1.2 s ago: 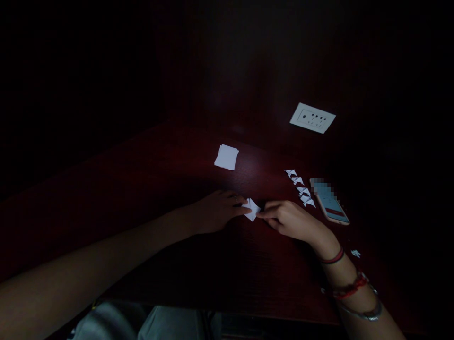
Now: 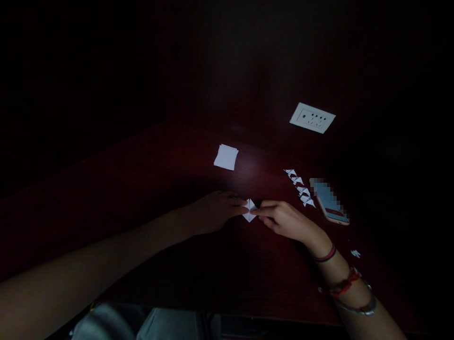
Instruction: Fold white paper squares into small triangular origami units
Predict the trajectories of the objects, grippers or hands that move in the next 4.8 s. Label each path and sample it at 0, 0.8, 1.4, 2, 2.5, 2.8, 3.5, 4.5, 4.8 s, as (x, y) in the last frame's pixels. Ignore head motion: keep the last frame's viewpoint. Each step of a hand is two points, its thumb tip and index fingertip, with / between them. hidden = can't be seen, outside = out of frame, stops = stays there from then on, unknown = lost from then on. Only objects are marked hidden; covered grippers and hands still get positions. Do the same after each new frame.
left hand: (228, 213)/(250, 211) (229, 211)/(248, 212) (229, 213)/(247, 211) (234, 216)/(251, 211) stops
right hand: (264, 218)/(248, 214) (269, 220)/(255, 222) (264, 220)/(254, 219) (266, 217)/(257, 214) (260, 216)/(255, 207) (258, 217)/(254, 212) (261, 209)/(259, 213) stops

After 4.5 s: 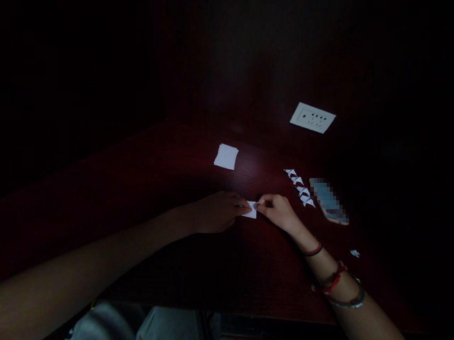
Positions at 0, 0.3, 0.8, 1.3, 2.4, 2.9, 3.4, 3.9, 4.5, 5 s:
left hand: (235, 218)/(252, 213) (235, 217)/(254, 212) (234, 213)/(254, 211) (235, 212)/(253, 211) (234, 212)/(255, 211) (234, 212)/(255, 209) (236, 211)/(253, 209) (232, 212)/(250, 211) (244, 212)/(246, 204) (243, 212)/(246, 202)
right hand: (259, 206)/(259, 211) (258, 206)/(258, 210) (259, 204)/(259, 206) (265, 214)/(249, 211) (267, 214)/(250, 211) (269, 214)/(249, 210) (267, 212)/(249, 210) (270, 207)/(256, 204) (259, 208)/(255, 205) (255, 209)/(249, 197)

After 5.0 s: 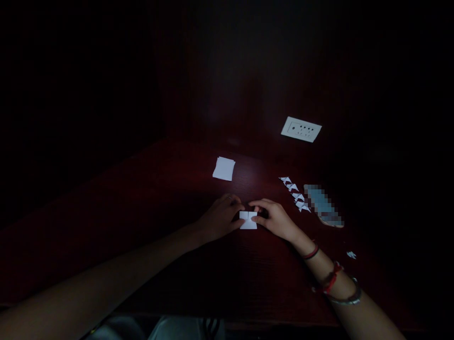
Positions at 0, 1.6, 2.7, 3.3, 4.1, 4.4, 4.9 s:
left hand: (243, 221)/(246, 211) (236, 223)/(247, 221) (234, 220)/(245, 222) (237, 219)/(247, 217) stops
right hand: (254, 218)/(248, 206) (258, 222)/(245, 221) (261, 214)/(251, 214) (255, 218)/(249, 213) (256, 214)/(253, 215) (256, 216)/(254, 218) (258, 219)/(253, 221)

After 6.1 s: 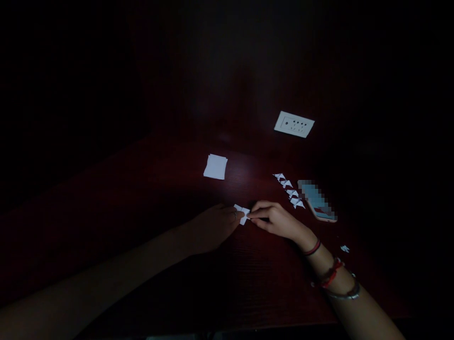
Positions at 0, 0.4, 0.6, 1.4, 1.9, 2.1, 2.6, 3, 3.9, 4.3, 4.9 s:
left hand: (234, 227)/(247, 221) (234, 227)/(245, 221) (235, 227)/(244, 221) (232, 228)/(245, 221) (231, 228)/(246, 221) (229, 223)/(244, 218) (234, 219)/(246, 217) (231, 217)/(245, 218) (224, 221)/(243, 219) (225, 222)/(244, 221) (227, 225)/(246, 222)

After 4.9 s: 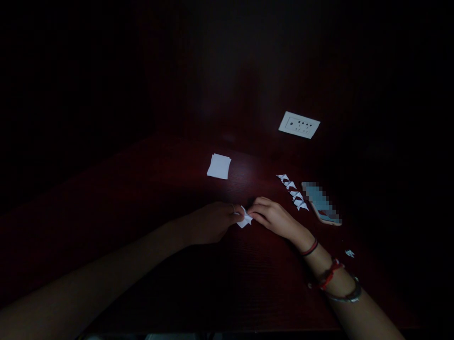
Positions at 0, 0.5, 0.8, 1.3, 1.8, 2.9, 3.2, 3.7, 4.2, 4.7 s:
left hand: (229, 224)/(248, 222) (229, 223)/(247, 220) (230, 223)/(245, 220) (230, 224)/(244, 221) (229, 223)/(242, 220) (233, 223)/(245, 222) (230, 225)/(244, 221) (234, 222)/(246, 218) (235, 219)/(247, 218) (238, 219)/(247, 217)
right hand: (252, 216)/(248, 216) (252, 213)/(249, 216) (252, 217)/(248, 216) (252, 225)/(242, 221) (255, 225)/(245, 226) (252, 213)/(250, 217) (253, 213)/(253, 217) (253, 213)/(253, 216) (252, 211)/(251, 214) (251, 210)/(251, 212)

